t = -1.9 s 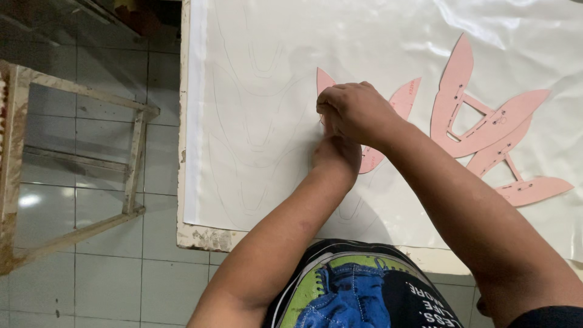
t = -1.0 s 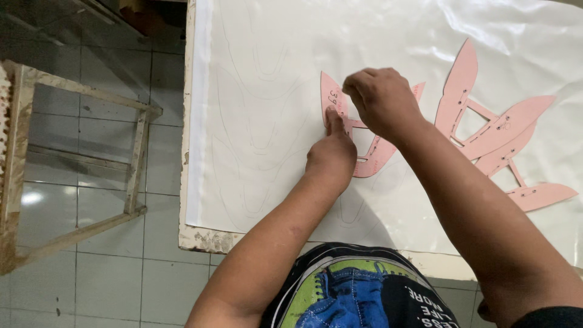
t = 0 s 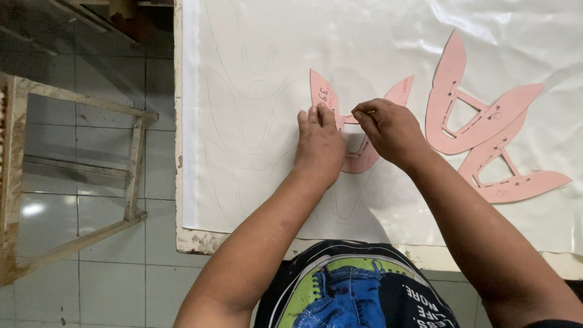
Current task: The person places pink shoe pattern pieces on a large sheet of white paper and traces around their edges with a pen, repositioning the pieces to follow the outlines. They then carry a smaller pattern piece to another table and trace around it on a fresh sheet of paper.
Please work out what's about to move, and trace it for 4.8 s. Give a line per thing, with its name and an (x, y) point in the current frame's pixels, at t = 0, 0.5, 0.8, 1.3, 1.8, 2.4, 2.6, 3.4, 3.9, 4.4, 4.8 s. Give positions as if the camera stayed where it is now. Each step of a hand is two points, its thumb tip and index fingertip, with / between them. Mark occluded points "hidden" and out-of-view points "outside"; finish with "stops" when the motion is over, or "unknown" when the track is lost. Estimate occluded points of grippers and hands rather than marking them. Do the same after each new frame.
thin yellowish pen: (362, 113) (354, 127) (355, 125) (353, 152) (377, 119) (390, 114) (387, 117) (425, 72) (416, 97) (409, 108) (404, 118)
left hand: (328, 149)/(325, 132) (325, 156)/(324, 142) (326, 152)/(323, 136) (326, 152)/(323, 141) (325, 155)/(321, 141) (337, 149)/(360, 116) (336, 150)/(360, 114) (333, 152)/(360, 115) (334, 152)/(360, 115) (332, 143)/(341, 115) (328, 147)/(330, 122)
right hand: (359, 115)/(358, 112) (358, 133)/(355, 129) (358, 130)/(355, 125) (359, 153)/(358, 149) (379, 124)/(379, 122) (387, 115)/(388, 113) (389, 116)/(390, 115) (426, 71)/(426, 72) (419, 97)/(421, 96) (366, 182)/(366, 174) (342, 173)/(339, 165)

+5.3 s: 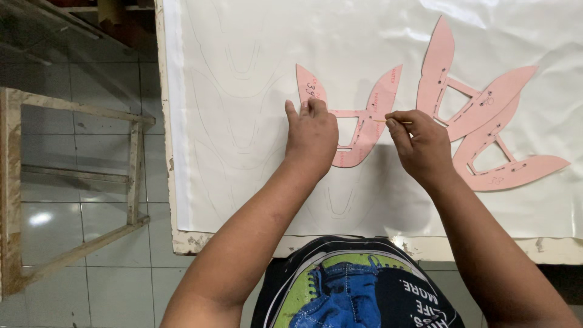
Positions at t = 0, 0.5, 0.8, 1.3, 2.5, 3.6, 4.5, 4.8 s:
thin yellowish pen: (387, 121) (385, 119) (388, 107) (381, 121) (365, 148) (347, 145) (341, 129) (333, 119)
left hand: (316, 143)/(316, 123) (316, 140)/(317, 115) (316, 142)/(316, 116) (317, 141)/(317, 114) (318, 142)/(319, 117) (324, 150)/(323, 111) (326, 153)/(319, 120) (324, 149)/(319, 120)
right hand: (390, 122)/(391, 117) (384, 119)/(386, 117) (387, 109)/(388, 107) (377, 122)/(379, 119) (363, 151)/(367, 148) (347, 146)/(345, 139) (341, 132)/(340, 128) (336, 124)/(336, 120)

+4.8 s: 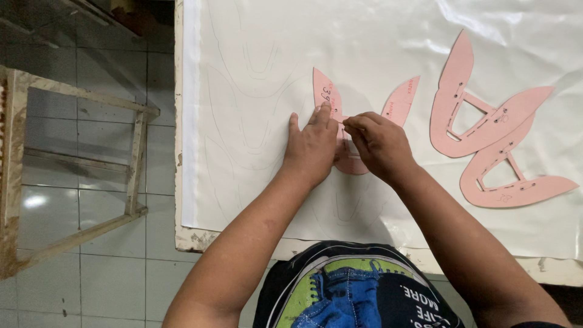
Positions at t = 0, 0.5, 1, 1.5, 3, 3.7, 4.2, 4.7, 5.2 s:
pink U-shaped shoe pattern marked 39: (346, 120) (344, 119) (347, 120) (341, 110) (271, 164) (268, 165) (267, 166) (267, 166) (283, 175)
thin yellowish pen: (346, 124) (346, 113) (343, 100) hidden (401, 171) (375, 176) (376, 216) (362, 241) (391, 218)
left hand: (334, 153)/(330, 123) (331, 147)/(331, 122) (351, 164)/(343, 138) (361, 169)/(355, 150) (291, 212)/(263, 181) (285, 211)/(258, 182) (285, 211)/(258, 182) (284, 212)/(258, 183) (291, 223)/(272, 191)
right hand: (348, 129)/(348, 125) (349, 115)/(348, 110) (343, 104)/(341, 102) (329, 152)/(329, 154) (397, 167)/(384, 167) (364, 174)/(366, 170) (361, 216)/(361, 213) (349, 244)/(351, 240) (381, 212)/(366, 209)

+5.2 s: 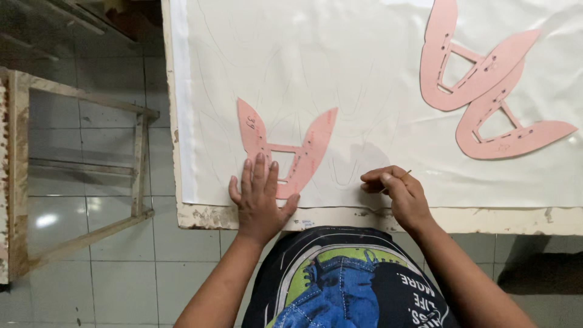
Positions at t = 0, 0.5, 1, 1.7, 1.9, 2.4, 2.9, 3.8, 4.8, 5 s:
pink U-shaped shoe pattern marked 39: (283, 149) (306, 148) (299, 130) (344, 42) (357, 21) (353, 20) (353, 16) stops
pink U-shaped shoe pattern: (465, 53) (465, 53) (494, 33) (499, 31) stops
thin yellowish pen: (394, 181) (355, 139) (428, 65) (394, 36) (407, 5) outside stops
left hand: (294, 196)/(273, 165) (320, 204)/(296, 165) (307, 180)/(292, 159) (310, 93)/(306, 83) (310, 59)/(304, 28) (317, 50)/(310, 8) (320, 45)/(309, 5) (326, 49)/(310, 9) (323, 43)/(308, 6) (322, 43)/(309, 4)
right hand: (383, 176)/(368, 176) (350, 153)/(339, 144) (421, 77)/(425, 58) (375, 46)/(375, 47) (387, 20)/(403, 13) (400, 5)/outside (400, 7)/outside (401, 7)/outside stops

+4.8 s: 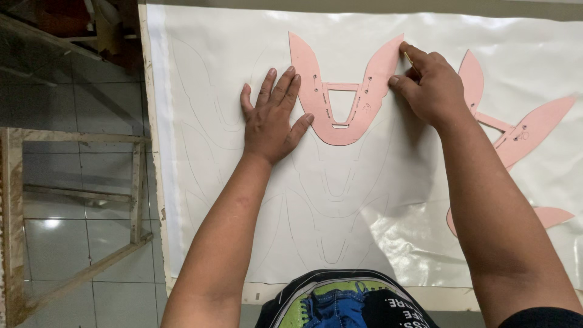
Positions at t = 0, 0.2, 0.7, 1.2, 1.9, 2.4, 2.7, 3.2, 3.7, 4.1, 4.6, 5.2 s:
pink U-shaped shoe pattern marked 39: (343, 87) (342, 86) (341, 86) (341, 88) (341, 87) (342, 89) (342, 89) (346, 87) (366, 94) (349, 87) (348, 87) (341, 88)
thin yellowish pen: (408, 59) (409, 59) (408, 59) (408, 59) (407, 60) (407, 62) (405, 61) (354, 78) (301, 96) (296, 65) (290, 27) (324, 59)
left hand: (311, 116)/(296, 79) (310, 116)/(296, 77) (311, 116)/(296, 78) (317, 125)/(301, 83) (318, 126)/(301, 81) (320, 126)/(304, 80) (312, 130)/(301, 95) (330, 115)/(324, 95) (339, 120)/(333, 104) (331, 120)/(326, 89) (316, 119)/(315, 99) (322, 102)/(302, 81)
right hand: (394, 81)/(406, 46) (393, 81)/(405, 46) (393, 82)/(404, 46) (392, 82)/(403, 48) (392, 82)/(403, 47) (392, 82)/(406, 49) (391, 83)/(404, 50) (342, 38)/(341, 33) (299, 92)/(300, 96) (294, 47)/(296, 51) (296, 19)/(296, 24) (326, 56)/(328, 59)

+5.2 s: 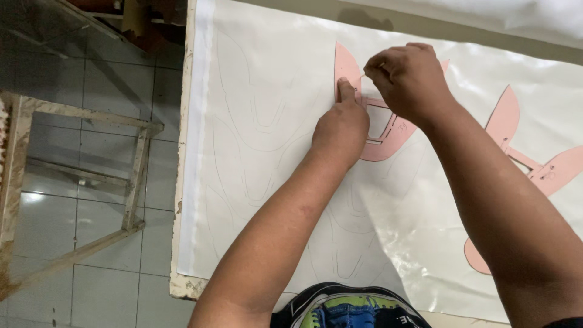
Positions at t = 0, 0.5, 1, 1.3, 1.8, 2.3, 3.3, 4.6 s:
thin yellowish pen: (367, 72) (376, 93) (375, 112) (383, 138) (402, 103) (410, 100) (466, 54) (352, 147)
left hand: (355, 114)/(337, 90) (350, 121)/(354, 111) (344, 120)/(357, 107) (352, 122)/(369, 109) (351, 125)/(377, 108) (353, 128)/(390, 103) (354, 129)/(393, 104) (349, 132)/(355, 91)
right hand: (371, 70)/(371, 73) (380, 92)/(380, 93) (378, 116)/(377, 114) (388, 138)/(389, 138) (407, 102)/(406, 102) (416, 96)/(417, 95) (470, 53)/(468, 57) (356, 149)/(355, 143)

